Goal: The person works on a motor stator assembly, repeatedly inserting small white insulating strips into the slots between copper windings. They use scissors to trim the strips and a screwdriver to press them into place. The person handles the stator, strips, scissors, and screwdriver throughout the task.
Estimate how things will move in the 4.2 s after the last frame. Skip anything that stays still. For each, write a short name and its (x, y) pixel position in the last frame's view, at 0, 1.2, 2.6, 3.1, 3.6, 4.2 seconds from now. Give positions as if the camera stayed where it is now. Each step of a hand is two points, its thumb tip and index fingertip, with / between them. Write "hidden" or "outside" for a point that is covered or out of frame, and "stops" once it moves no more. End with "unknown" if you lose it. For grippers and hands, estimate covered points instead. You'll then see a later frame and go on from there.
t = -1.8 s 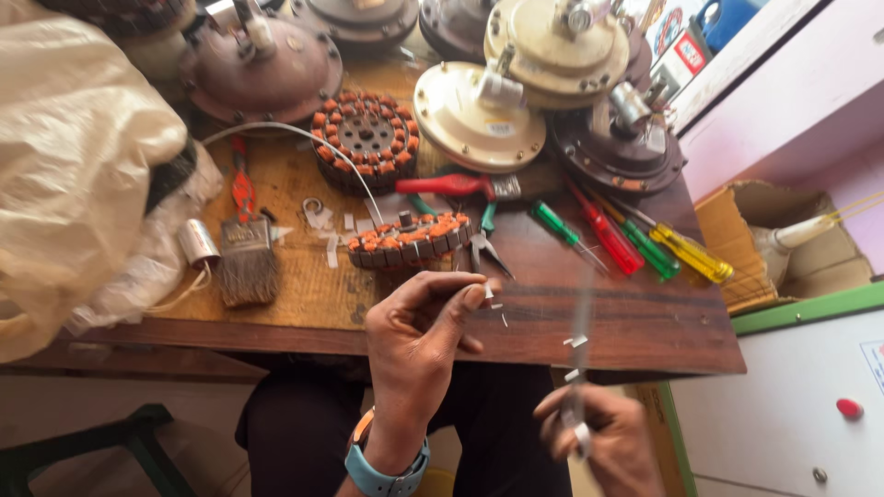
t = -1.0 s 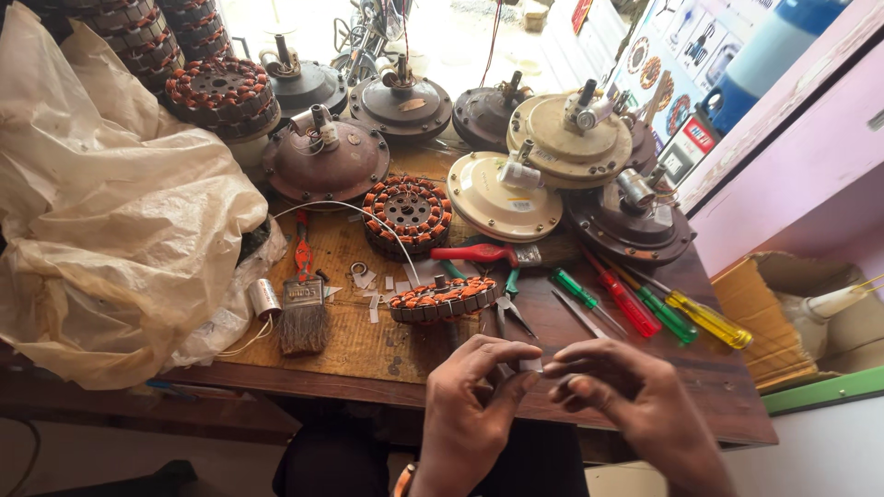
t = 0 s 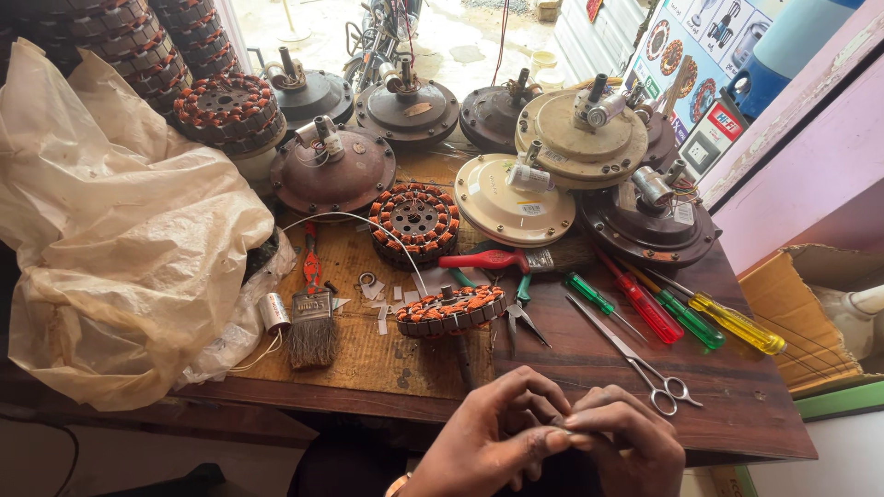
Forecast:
small white insulating strip: hidden hidden (490, 299) (464, 298) (469, 305) (476, 313)
left hand: (563, 444)/(561, 414) (567, 448)/(552, 439) (461, 324)/(441, 237) (454, 317)/(454, 266) (444, 314)/(452, 272) (465, 322)/(469, 277)
right hand: (569, 436)/(575, 418) (572, 447)/(543, 437) (497, 301)/(503, 292) (472, 301)/(469, 289) (465, 299)/(462, 291) (488, 307)/(484, 299)

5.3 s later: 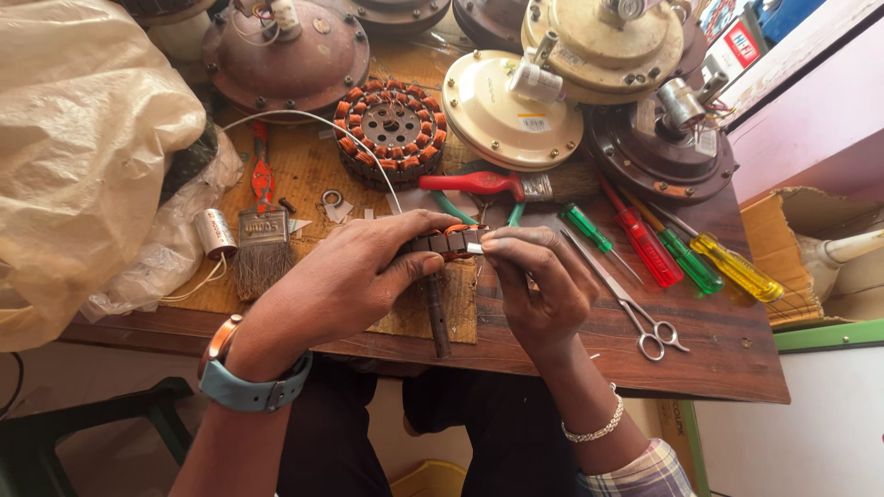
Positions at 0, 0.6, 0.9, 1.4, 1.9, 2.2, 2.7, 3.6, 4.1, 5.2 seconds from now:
copper-wound stator with shaft and white lead: (445, 242) (438, 240) (431, 243) (435, 246) (440, 228) (442, 253) (441, 257) (452, 245) (459, 242) (441, 274)
small white insulating strip: (474, 248) (460, 258) (449, 261) (449, 262) (478, 245) (466, 252) (474, 265) (458, 260) (455, 258) (431, 299)
left hand: (441, 266)/(453, 222) (440, 262)/(449, 223) (433, 269)/(448, 226) (431, 271)/(438, 222) (424, 251)/(418, 217) (415, 281)/(436, 233) (428, 291)/(433, 245) (421, 277)/(439, 227) (430, 267)/(446, 220) (419, 306)/(437, 252)
right hand: (489, 246)/(496, 242) (472, 248)/(476, 251) (459, 262)/(461, 253) (468, 259)/(468, 248) (485, 244)/(492, 235) (479, 248)/(485, 239) (484, 258)/(494, 258) (471, 263)/(471, 254) (468, 268)/(468, 254) (457, 297)/(463, 260)

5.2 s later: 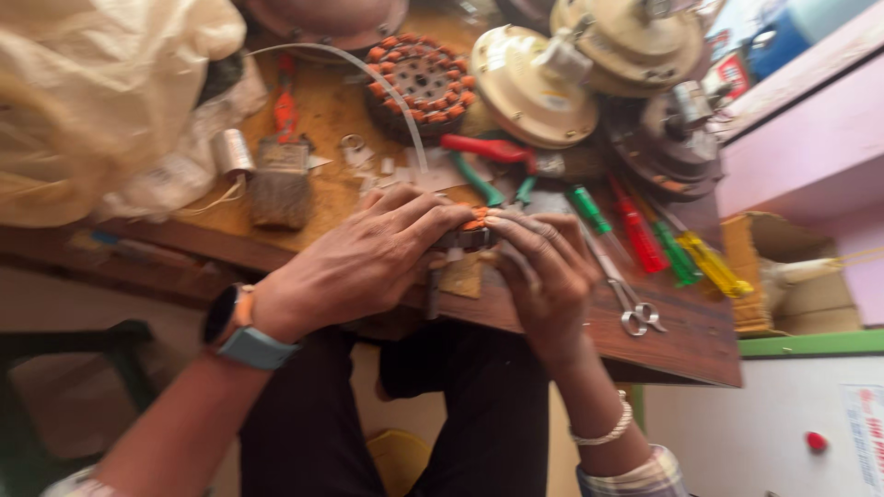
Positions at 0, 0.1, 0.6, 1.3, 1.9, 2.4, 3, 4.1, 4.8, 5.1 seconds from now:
copper-wound stator with shaft and white lead: (467, 231) (451, 239) (454, 245) (456, 251) (457, 252) (454, 250) (463, 250) (448, 250) (479, 240) (476, 208)
small white insulating strip: (454, 254) (449, 262) (455, 271) (461, 275) (467, 278) (471, 271) hidden hidden hidden hidden
left hand: (441, 261)/(465, 209) (445, 285)/(459, 210) (445, 283)/(444, 217) (458, 277)/(448, 220) (468, 273)/(455, 228) (471, 269)/(460, 235) (460, 284)/(472, 223) (473, 272)/(462, 220) (452, 267)/(479, 225) (453, 213)/(487, 184)
right hand: (478, 256)/(492, 218) (469, 265)/(479, 218) (461, 280)/(474, 227) (460, 284)/(478, 228) (463, 279)/(485, 240) (468, 274)/(485, 242) (485, 281)/(493, 232) (471, 272)/(483, 238) (583, 269)/(588, 240) (651, 290)/(657, 280)

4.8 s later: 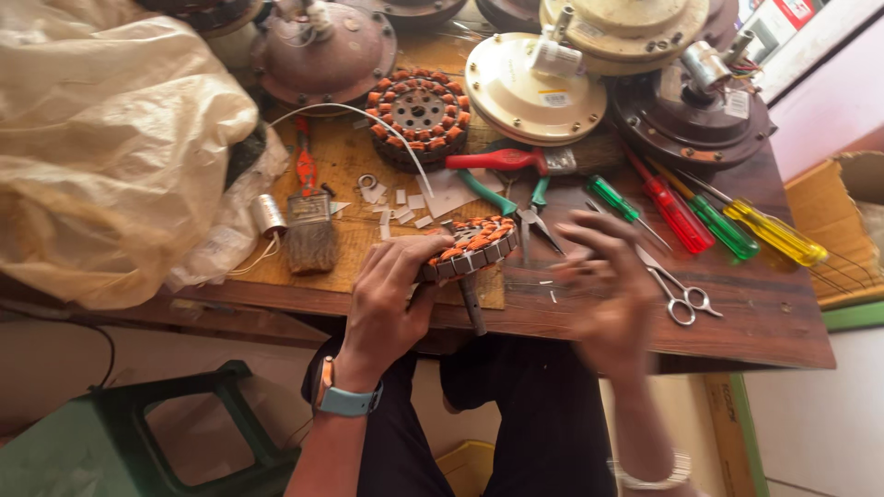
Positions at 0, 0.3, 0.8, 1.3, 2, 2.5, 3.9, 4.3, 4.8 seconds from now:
copper-wound stator with shaft and white lead: (467, 248) (459, 218) (433, 219) stops
small white insulating strip: hidden hidden hidden hidden hidden hidden hidden (360, 284) (377, 299)
left hand: (437, 279)/(447, 237) (429, 228)/(451, 196) (329, 219)/(330, 188) (314, 206)/(321, 188) (317, 207)/(315, 185) (322, 191)/(324, 168) (334, 257)/(344, 225) (378, 316)/(352, 272) (390, 312)/(384, 294)
right hand: (569, 260)/(567, 230) (673, 266)/(677, 255) (665, 291)/(666, 291) (663, 289)/(666, 290) (659, 288)/(662, 285) (668, 283)/(669, 284) (673, 310)/(673, 301) (678, 317)/(677, 306) (683, 289)/(684, 278)

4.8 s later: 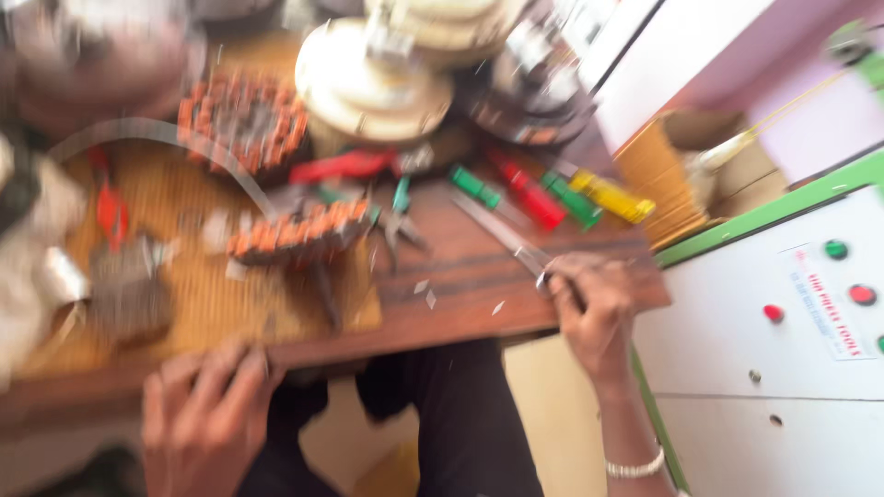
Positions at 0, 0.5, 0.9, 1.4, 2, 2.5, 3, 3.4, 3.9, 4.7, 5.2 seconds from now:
steel scissors: (517, 244) (525, 273) (556, 303) (441, 414) (458, 430) (463, 440) (464, 440) (512, 372) (510, 281) (498, 279) (498, 279)
small white insulating strip: (244, 363) (267, 374) (285, 383) (395, 373) (404, 366) (410, 369) (412, 373) (391, 368) (372, 399) (381, 419) (372, 426)
left hand: (269, 371)/(256, 353) (257, 410)/(248, 418) (278, 394)/(277, 377) (384, 369)/(389, 360) (401, 364)/(401, 357) (403, 368)/(405, 360) (405, 375)/(409, 365) (397, 381)/(392, 355) (373, 406)/(367, 383) (370, 422)/(370, 420) (362, 421)/(368, 425)
right hand: (561, 280)/(561, 269) (563, 320)/(561, 297) (565, 360)/(575, 300) outside/(431, 457) outside/(463, 486) outside outside (534, 431)/(526, 371) (568, 306)/(529, 254) (412, 451)/(394, 409) (387, 421)/(379, 412)

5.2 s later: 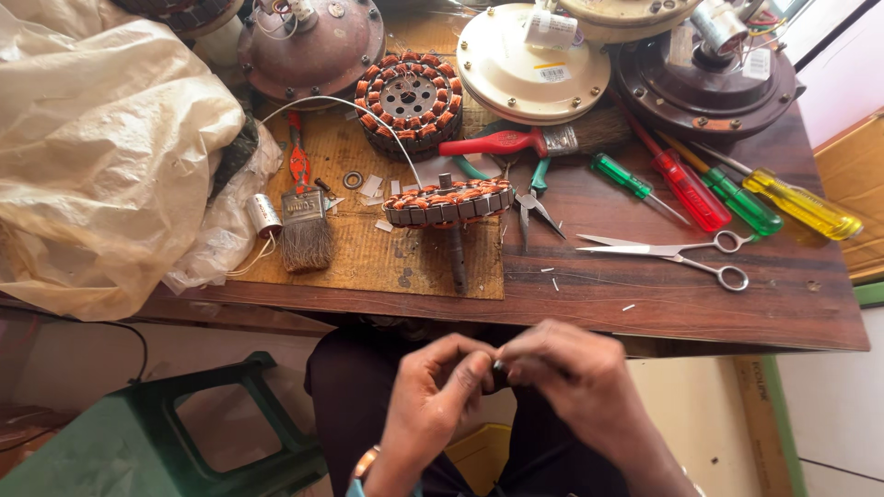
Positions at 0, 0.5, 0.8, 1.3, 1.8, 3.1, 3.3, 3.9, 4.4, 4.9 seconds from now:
copper-wound stator with shaft and white lead: (449, 203) (468, 206) (468, 205) (459, 211) (466, 202) (472, 203) (470, 206) (467, 206) (471, 205) (460, 199)
small white insulating strip: (497, 366) (478, 222) (480, 223) (469, 226) (474, 222) hidden hidden (476, 229) (475, 223) (474, 216)
left hand: (490, 359)/(493, 365) (464, 238)/(476, 177) (459, 233)/(473, 174) (460, 225)/(477, 179) (463, 231)/(476, 175) (445, 238)/(465, 180) (451, 236)/(464, 184) (464, 231)/(460, 192) (468, 226)/(459, 198) (470, 237)/(461, 182)
right hand: (512, 365)/(506, 355) (489, 220)/(492, 213) (494, 220)/(488, 218) (478, 229)/(478, 221) (485, 225)/(483, 219) (481, 238)/(464, 233) (479, 236)/(465, 234) (495, 227)/(468, 171) (484, 221)/(466, 175) (481, 226)/(468, 166)

